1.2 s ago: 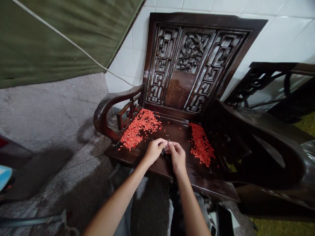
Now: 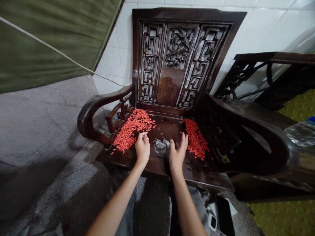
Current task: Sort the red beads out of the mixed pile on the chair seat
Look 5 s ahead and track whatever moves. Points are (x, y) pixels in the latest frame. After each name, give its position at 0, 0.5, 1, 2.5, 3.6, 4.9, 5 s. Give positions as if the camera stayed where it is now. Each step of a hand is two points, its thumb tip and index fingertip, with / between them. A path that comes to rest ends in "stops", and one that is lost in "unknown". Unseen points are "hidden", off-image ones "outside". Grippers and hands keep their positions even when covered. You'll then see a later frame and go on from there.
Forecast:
small red bead: hidden hidden hidden hidden (153, 134) (162, 134) (162, 133)
left hand: (146, 136)/(148, 133) (145, 133)/(143, 131) (141, 131)/(141, 130) (150, 135)/(149, 135) (152, 135)/(153, 135) (162, 135)/(162, 134) (161, 134)/(161, 133)
right hand: (172, 141)/(179, 133) (160, 143)/(168, 136) (166, 141)/(165, 142) (159, 144)/(162, 140) (163, 134)/(161, 135) (165, 133)/(162, 135) unknown

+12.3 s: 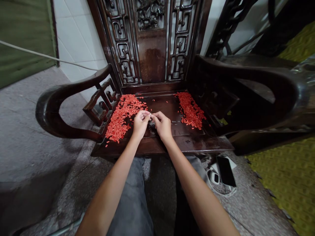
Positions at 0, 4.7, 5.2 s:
right hand: (153, 115)/(151, 118) (163, 117)/(160, 118) (154, 119)/(154, 120)

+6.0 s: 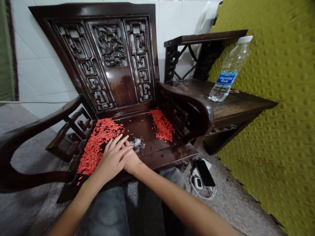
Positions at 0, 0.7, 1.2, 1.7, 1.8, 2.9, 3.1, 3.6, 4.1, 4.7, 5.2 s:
left hand: (129, 152)/(134, 148) (121, 133)/(130, 140) (113, 140)/(112, 136) (109, 139)/(108, 140) (109, 139)/(108, 141) (123, 142)/(125, 141) (124, 143)/(128, 141) (126, 145)/(129, 143) (122, 143)/(127, 141) (123, 142)/(123, 140) (124, 143)/(124, 139)
right hand: (115, 157)/(109, 152) (118, 153)/(117, 150) (125, 141)/(125, 141) (128, 139)/(129, 142) (129, 139)/(129, 142) (134, 134)/(132, 132) (134, 134)/(133, 131) (134, 135)/(133, 130) (126, 141)/(125, 142) stops

